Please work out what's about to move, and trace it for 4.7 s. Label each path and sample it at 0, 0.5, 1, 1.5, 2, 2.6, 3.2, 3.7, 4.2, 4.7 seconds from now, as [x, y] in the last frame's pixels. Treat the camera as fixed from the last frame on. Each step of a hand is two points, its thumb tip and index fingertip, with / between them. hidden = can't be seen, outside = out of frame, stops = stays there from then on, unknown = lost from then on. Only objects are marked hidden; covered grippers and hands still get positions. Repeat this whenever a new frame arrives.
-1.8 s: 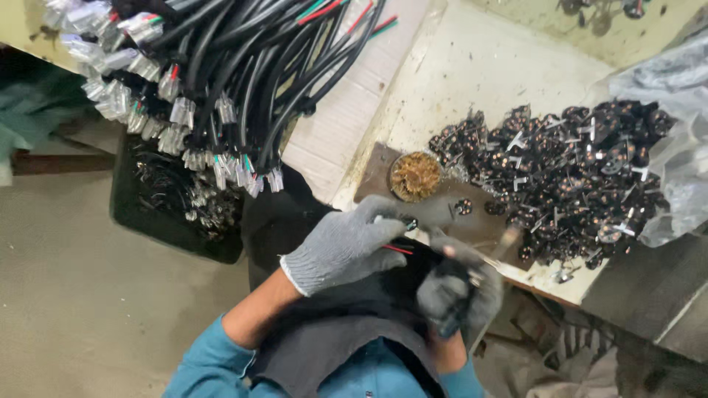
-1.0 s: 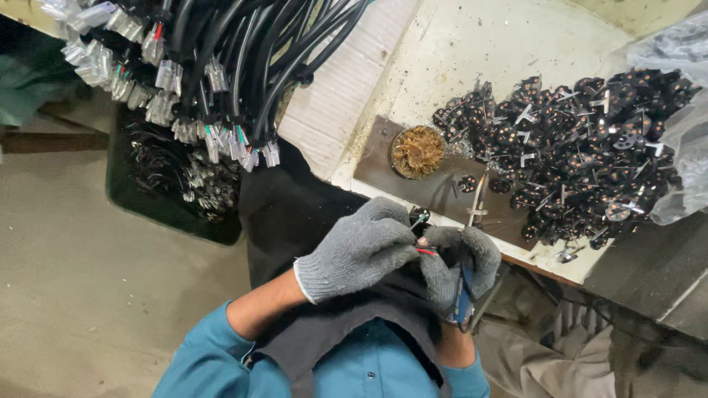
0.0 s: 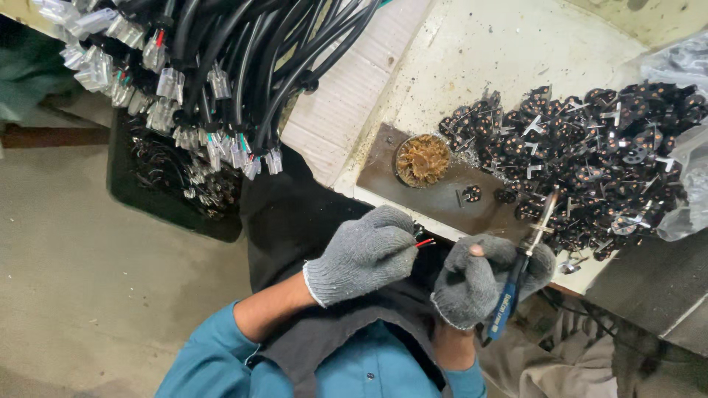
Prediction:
blue-handled soldering iron: [520, 265] [490, 251] [476, 261] [441, 252] [436, 244] [463, 258] [441, 275] [444, 270] [468, 265] [454, 270]
black cable with red and green wires and round switch: [398, 243] [371, 202] [376, 222] [387, 222] [381, 222] [380, 223] [383, 225] stops
left hand: [412, 260]/[411, 244] [398, 199]/[384, 201] [399, 218]/[386, 216] [408, 214]/[396, 210] [404, 221]/[390, 214] [403, 226]/[385, 220] [408, 223]/[388, 218] [408, 219]/[389, 214] [405, 219]/[391, 212] [410, 224]/[392, 217]
right hand: [464, 251]/[518, 243] [453, 231]/[500, 234] [441, 237]/[476, 235] [403, 233]/[425, 214] [409, 219]/[422, 220] [471, 238]/[458, 226] [431, 266]/[437, 250] [436, 261]/[439, 246] [456, 259]/[450, 237] [439, 262]/[443, 244]

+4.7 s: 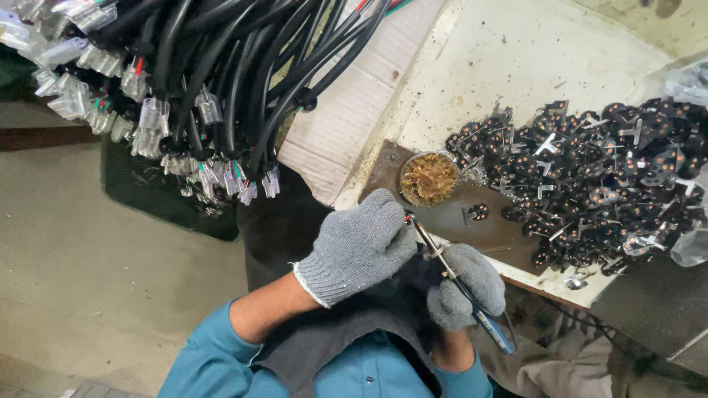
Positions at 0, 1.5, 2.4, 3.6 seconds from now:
blue-handled soldering iron: [458, 282] [478, 281] [450, 246] [465, 247]
black cable with red and green wires and round switch: [389, 235] [390, 224] [394, 222] [381, 227]
small round black switch with metal pin: [478, 211] [478, 211] [444, 218] [431, 220]
small round black switch with metal pin: [510, 213] [510, 213] [510, 213] [461, 223]
left hand: [414, 237]/[394, 229] [405, 224]/[393, 217] [415, 222]/[398, 214] [400, 225]/[387, 219]
right hand: [442, 274]/[446, 254] [481, 274]/[469, 244] [443, 221]/[468, 208] [463, 226]/[472, 215]

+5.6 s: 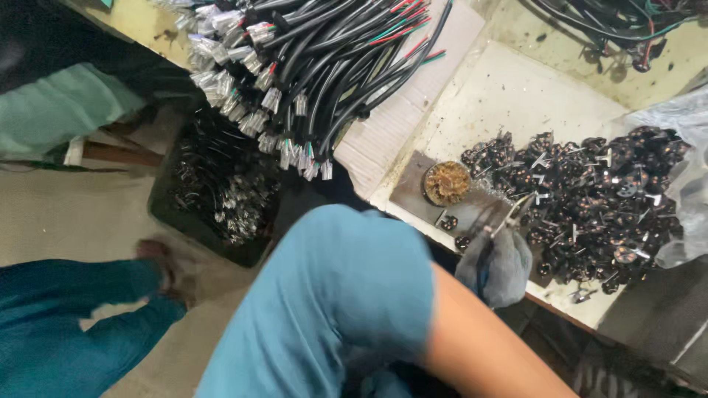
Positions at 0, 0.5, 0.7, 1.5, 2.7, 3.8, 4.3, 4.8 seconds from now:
blue-handled soldering iron: [487, 245] [513, 265] [483, 273] [524, 295] [487, 277] [488, 280] [509, 276] [475, 274]
black cable with red and green wires: hidden [385, 72] [393, 63] [440, 271] [422, 276] [421, 281] [407, 245] [405, 237]
right hand: [474, 241]/[485, 231] [501, 246]/[507, 234] [480, 254]/[480, 246] [514, 279]/[540, 272] [445, 272]/[481, 258] [444, 274]/[489, 258] [476, 250]/[520, 253] [476, 260]/[475, 245]

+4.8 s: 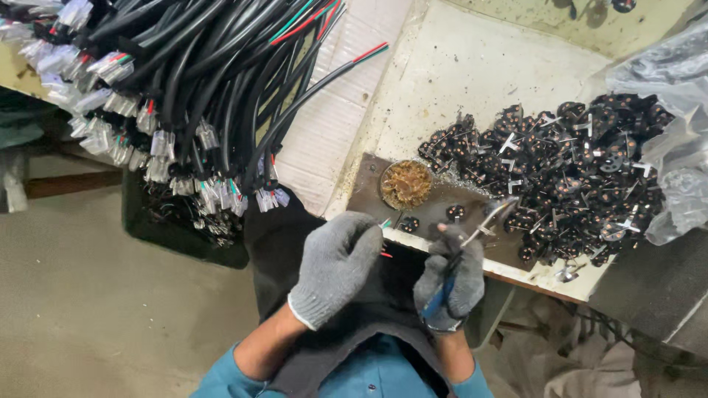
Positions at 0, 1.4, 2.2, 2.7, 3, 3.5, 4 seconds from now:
blue-handled soldering iron: [455, 261] [445, 296] [472, 289] [458, 289] [454, 290] [468, 271] [514, 266]
black cable with red and green wires: [370, 243] [388, 248] [394, 250] [393, 253] [392, 246] [393, 240] [394, 238]
left hand: [382, 229]/[380, 222] [412, 244]/[404, 231] [414, 245]/[404, 234] [418, 247]/[405, 235] [417, 240]/[403, 232] [414, 236]/[402, 228] [412, 227]/[403, 222]
right hand: [455, 246]/[451, 230] [434, 283]/[439, 274] [463, 283]/[459, 265] [448, 284]/[453, 268] [444, 273]/[442, 265] [459, 265]/[452, 253] [495, 245]/[512, 229]

